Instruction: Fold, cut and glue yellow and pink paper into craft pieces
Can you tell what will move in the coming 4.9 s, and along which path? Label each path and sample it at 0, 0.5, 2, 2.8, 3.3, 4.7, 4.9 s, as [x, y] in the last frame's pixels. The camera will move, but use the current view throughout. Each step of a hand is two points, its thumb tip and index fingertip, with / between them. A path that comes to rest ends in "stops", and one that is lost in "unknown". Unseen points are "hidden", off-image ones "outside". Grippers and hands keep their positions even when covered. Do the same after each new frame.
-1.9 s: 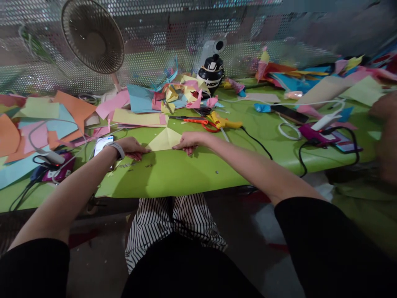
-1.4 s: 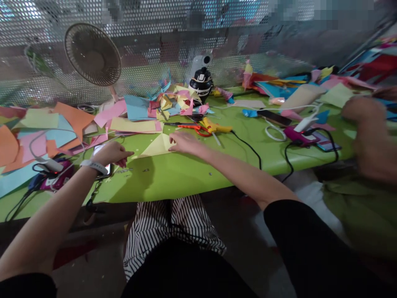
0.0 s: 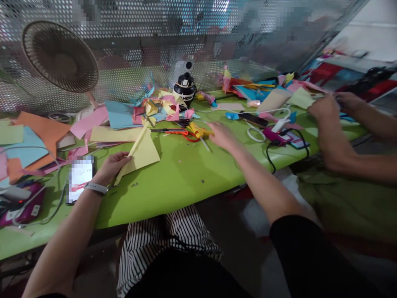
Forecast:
folded yellow paper triangle: [143, 151] [144, 153] [143, 154] [143, 157] [138, 160] stops
yellow hot glue gun: [198, 131] [209, 127] [215, 139] stops
red and yellow handled scissors: [186, 134] [186, 134] [197, 133] [206, 140] [188, 165] [185, 159] [185, 159]
black handled scissors: hidden hidden [181, 128] [181, 128] [181, 128] [183, 128] [190, 133]
right hand: [209, 135]/[203, 128] [218, 134]/[214, 128] [198, 135]/[203, 132] [201, 144]/[203, 142] [187, 171]/[194, 170] [184, 133]/[187, 130] [193, 137]/[194, 135]

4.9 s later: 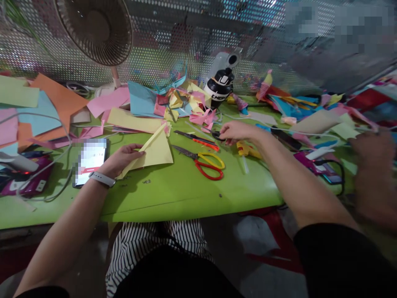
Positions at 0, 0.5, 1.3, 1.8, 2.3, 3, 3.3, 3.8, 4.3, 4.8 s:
folded yellow paper triangle: [155, 150] [150, 143] [161, 153] [167, 158] [169, 162] [169, 159] [168, 157] stops
red and yellow handled scissors: [202, 161] [200, 153] [204, 132] stops
black handled scissors: [217, 135] [205, 155] [203, 166] [206, 182] [212, 187] [206, 185] [204, 182] stops
left hand: [147, 153]/[147, 148] [140, 147]/[142, 141] [149, 155]/[152, 146] [153, 160]/[155, 154] [150, 167]/[159, 158] [158, 170]/[161, 156] [156, 171]/[165, 161] [161, 175]/[168, 164] stops
right hand: [218, 140]/[220, 138] [208, 158]/[205, 151] [199, 167]/[203, 178] [200, 179]/[206, 195] [207, 186]/[212, 203] [200, 188]/[208, 201] [199, 184]/[208, 199] [199, 181]/[209, 197] [201, 182]/[209, 198] [200, 185]/[207, 197]

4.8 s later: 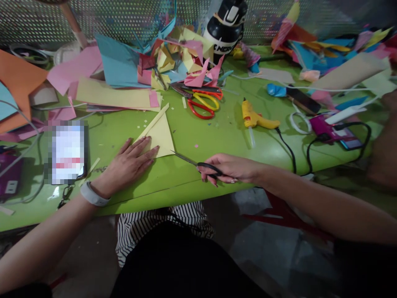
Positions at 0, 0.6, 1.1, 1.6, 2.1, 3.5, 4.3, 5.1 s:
black handled scissors: [200, 166] [200, 165] [200, 165] [200, 165] [199, 166] [195, 162] [192, 160] [192, 162]
right hand: [194, 170]/[204, 181] [194, 169]/[204, 181] [195, 169]/[204, 180] [195, 170]/[205, 180] [193, 173]/[204, 180] [189, 163]/[199, 177] [187, 165]/[197, 177] [186, 169]/[198, 176]

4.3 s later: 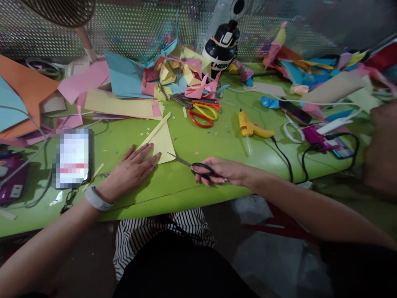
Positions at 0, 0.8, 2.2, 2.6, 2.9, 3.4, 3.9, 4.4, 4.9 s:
folded yellow paper triangle: [159, 145] [159, 145] [159, 146] [160, 146] [159, 147] [153, 150] [154, 150] [154, 151] [155, 154]
black handled scissors: [194, 166] [194, 168] [189, 167] [185, 164] [188, 167] [184, 170] [186, 173] [184, 173] [182, 173]
left hand: [153, 168]/[161, 156] [154, 168]/[160, 155] [154, 170]/[158, 156] [154, 171]/[159, 159] [145, 160]/[148, 143] [136, 150]/[141, 138] [138, 152]/[142, 141] [139, 155]/[143, 145] [141, 156]/[145, 147]
right hand: [190, 171]/[198, 183] [188, 175]/[200, 182] [183, 173]/[195, 181] [180, 170]/[190, 179] [177, 173]/[189, 178] [178, 183]/[190, 181] [178, 184]/[192, 183] [178, 185]/[189, 184] [175, 184]/[186, 184]

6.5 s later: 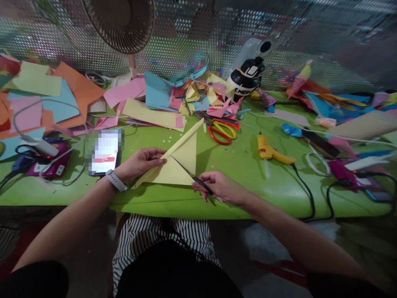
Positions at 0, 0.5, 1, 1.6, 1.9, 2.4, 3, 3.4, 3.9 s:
folded yellow paper triangle: [177, 161] [176, 162] [167, 154] [173, 158] [175, 159] stops
black handled scissors: [196, 179] [196, 179] [208, 152] [208, 141] stops
left hand: [167, 162]/[169, 156] [166, 163]/[167, 158] [159, 152]/[160, 148] [163, 156]/[163, 152] [164, 157]/[165, 153] stops
right hand: [188, 187]/[198, 191] [188, 184]/[195, 191] [201, 159]/[207, 161] [206, 147]/[211, 143] [208, 146]/[214, 140] [207, 147]/[210, 139] [209, 143]/[211, 139] stops

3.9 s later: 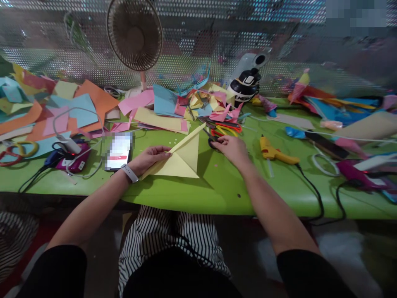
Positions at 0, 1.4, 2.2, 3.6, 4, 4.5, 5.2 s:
folded yellow paper triangle: [182, 158] [173, 171] [174, 171] [175, 171] [175, 171] [181, 171] [183, 170]
left hand: [171, 156]/[172, 153] [168, 164]/[173, 163] [167, 162]/[172, 159] [168, 162]/[172, 159] [169, 165]/[174, 160] [183, 187]/[186, 163] [185, 187]/[189, 162]
right hand: [212, 143]/[216, 141] [184, 165]/[184, 167] [181, 167]/[185, 171] [181, 162]/[184, 168] [181, 161]/[183, 168] [185, 158]/[188, 164] [187, 157]/[190, 165]

